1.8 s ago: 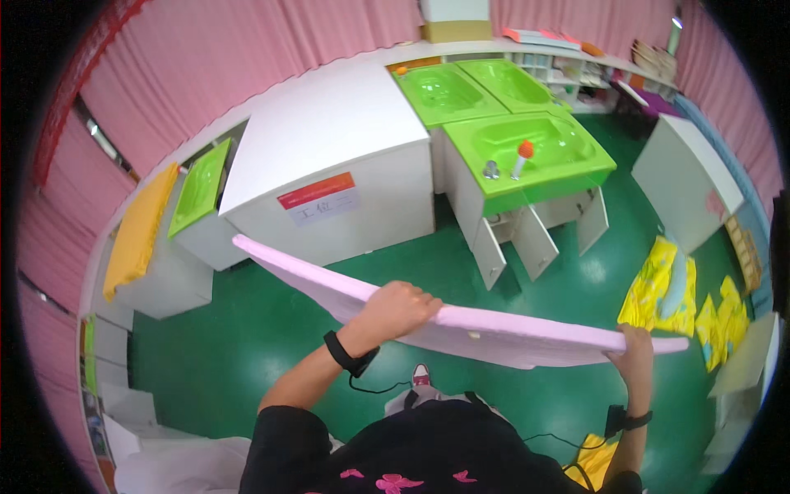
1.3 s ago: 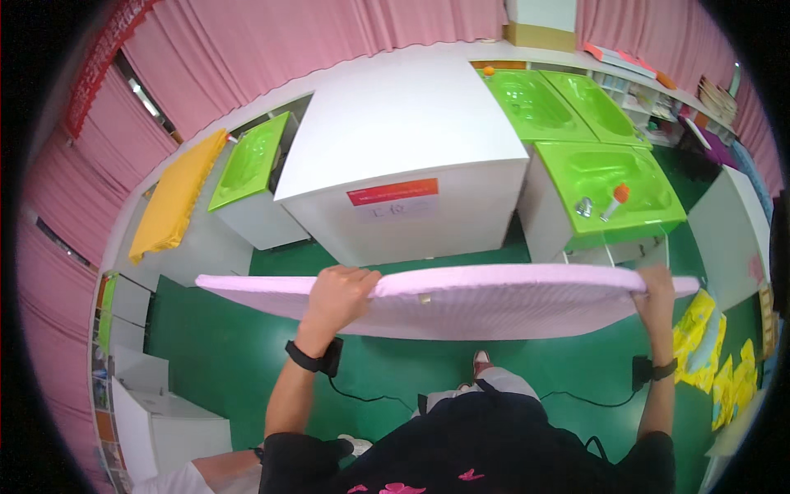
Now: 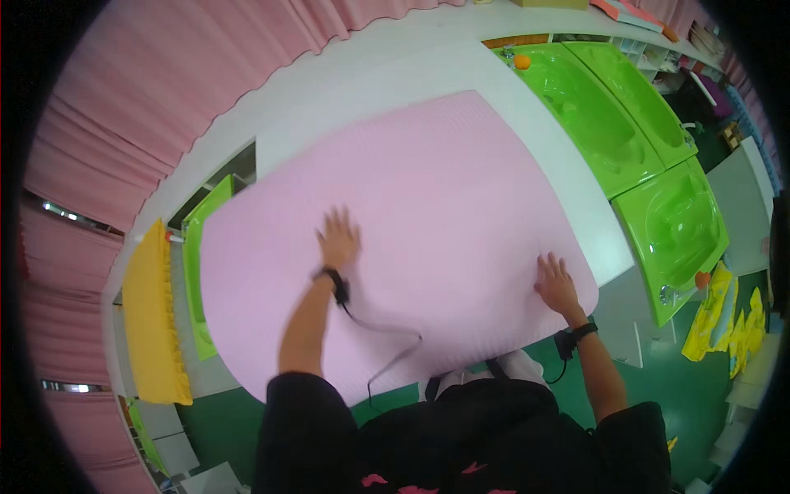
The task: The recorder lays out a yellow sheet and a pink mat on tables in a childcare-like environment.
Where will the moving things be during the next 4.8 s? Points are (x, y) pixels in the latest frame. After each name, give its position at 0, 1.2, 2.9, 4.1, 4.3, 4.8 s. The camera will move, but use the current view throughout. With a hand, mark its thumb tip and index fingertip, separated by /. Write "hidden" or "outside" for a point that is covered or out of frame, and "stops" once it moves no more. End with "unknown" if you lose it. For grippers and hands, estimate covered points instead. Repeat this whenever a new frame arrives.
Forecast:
pink foam mat: (401, 241) (385, 281) (400, 269) (401, 255) (400, 252) (383, 250)
left hand: (356, 228)/(344, 208) (381, 434)/(367, 428) (370, 437)/(366, 434) (392, 380)/(367, 372) (396, 374)/(373, 361) (317, 414)/(308, 417)
right hand: (539, 287)/(543, 257) (535, 278)/(537, 248) (584, 312)/(585, 305) (621, 288)/(616, 286) (627, 318)/(623, 318) (589, 345)/(585, 350)

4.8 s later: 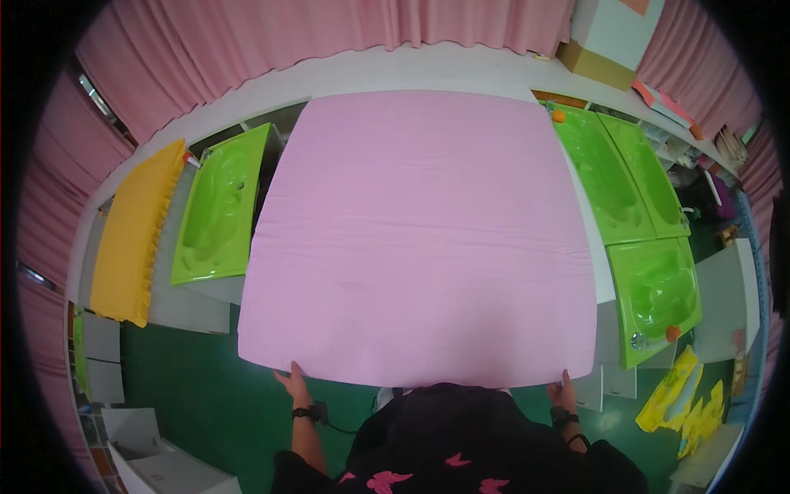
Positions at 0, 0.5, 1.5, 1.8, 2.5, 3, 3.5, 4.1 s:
pink foam mat: (417, 222) (434, 203) (463, 206) (470, 204) stops
left hand: (288, 362)/(276, 363) (317, 323)/(321, 333) (326, 335)/(331, 345) (362, 368)/(366, 375) (400, 355)/(396, 352) (485, 362)/(481, 364) (566, 398)/(560, 399) outside
right hand: (566, 372)/(561, 377) (585, 318)/(576, 323) (578, 294)/(569, 309) (565, 343)/(560, 353) (551, 434)/(545, 436) (551, 477)/(545, 475) outside outside

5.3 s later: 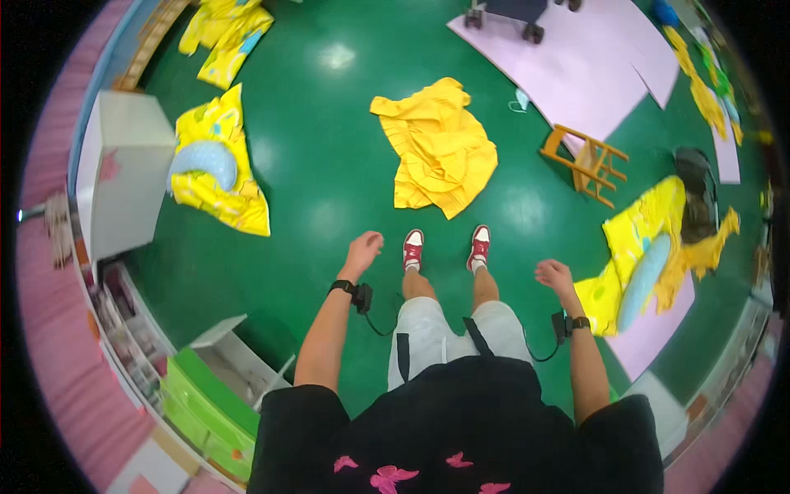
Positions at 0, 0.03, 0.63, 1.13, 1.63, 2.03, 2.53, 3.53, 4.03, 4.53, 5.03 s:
plain yellow ruffled sheet: (438, 148) (438, 148) (438, 148) (447, 170) (455, 158) (446, 144) (197, 304) (217, 405) (257, 467) outside outside
left hand: (380, 233)/(381, 235) (380, 235)/(381, 236) (448, 221)/(444, 219) (453, 195)/(448, 191) (556, 224)/(560, 211) (423, 323)/(425, 293) (85, 437)/(82, 418) (203, 470)/(197, 468) outside outside outside
right hand: (548, 264)/(543, 266) (546, 259)/(541, 262) (575, 284)/(571, 287) (574, 279)/(571, 283) (578, 245)/(583, 220) (476, 201)/(466, 148) (318, 261)/(315, 248) (247, 384)/(248, 381) (237, 460)/(225, 453) (281, 461)/(280, 457) (259, 459)/(256, 457)

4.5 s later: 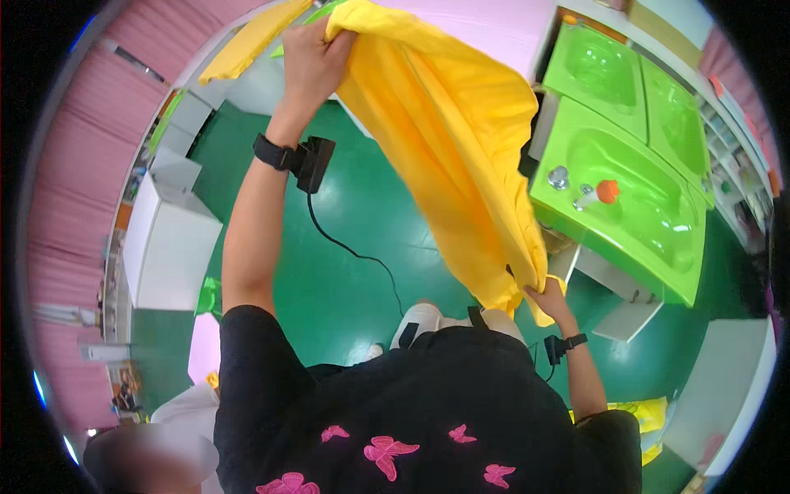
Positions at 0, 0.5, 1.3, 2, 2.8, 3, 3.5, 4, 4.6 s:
plain yellow ruffled sheet: (451, 148) (379, 106) (315, 44) (356, 33) (325, 37) (323, 42) (320, 24) outside (427, 22)
left hand: (359, 29)/(350, 32) (277, 32)/(277, 46) (219, 49)/(224, 56) (228, 53)/(230, 54) (228, 48)/(229, 50) (225, 54)/(226, 55) (222, 49)/(225, 47) outside (353, 49)/(355, 41)
right hand: (526, 289)/(530, 283) (575, 231)/(580, 227) (571, 90)/(578, 80) (575, 63)/(579, 69) (511, 29)/(532, 27) (512, 18)/(528, 4) outside outside (490, 63)/(499, 56)

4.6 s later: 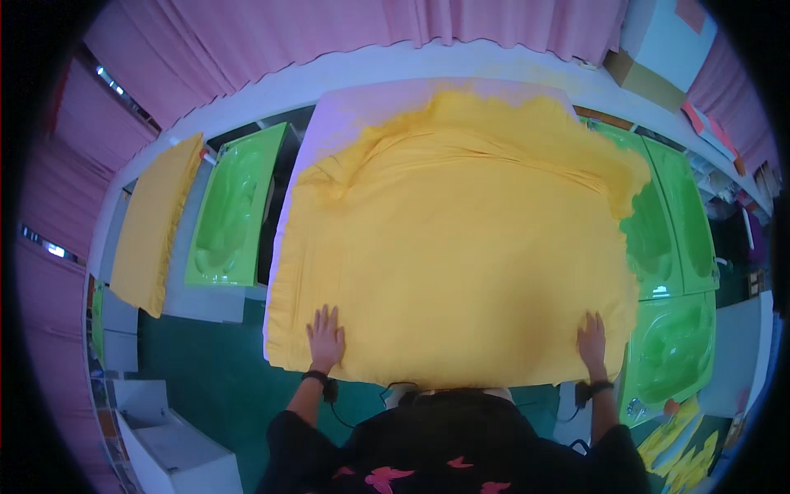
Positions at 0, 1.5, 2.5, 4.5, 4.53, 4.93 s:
pink foam mat: (358, 111) (358, 111) (475, 107) (504, 136) stops
plain yellow ruffled sheet: (457, 247) (436, 260) (439, 267) (344, 275) (343, 273) (373, 268)
left hand: (344, 331)/(337, 309) (328, 351)/(308, 347) (315, 358)/(303, 366) (284, 398)/(298, 391) (285, 398)/(299, 391) (274, 391)/(281, 389)
right hand: (582, 331)/(590, 312) (609, 339)/(629, 332) (601, 339)/(617, 336) (470, 358)/(482, 351) (470, 360)/(478, 352) (592, 346)/(591, 348)

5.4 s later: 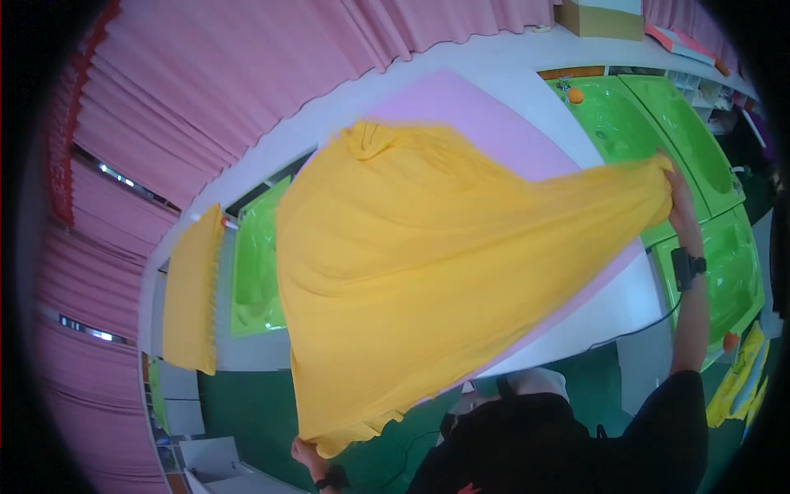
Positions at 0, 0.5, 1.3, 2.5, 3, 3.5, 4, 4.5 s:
plain yellow ruffled sheet: (413, 266) (439, 267) (433, 282) (423, 295) (380, 323) (355, 342) (378, 330) (371, 343)
left hand: (298, 438)/(304, 439) (370, 445)/(374, 448) (334, 436)/(343, 442) (325, 432)/(317, 433) (318, 410)/(334, 412) (288, 400)/(292, 406) (326, 419)/(341, 412) (309, 419)/(312, 422)
right hand: (666, 166)/(656, 154) (640, 232)/(644, 237) (640, 246)/(639, 250) (644, 259)/(652, 251) (577, 300)/(584, 284) (510, 340)/(507, 321) (514, 350)/(525, 331) (512, 345)/(524, 327)

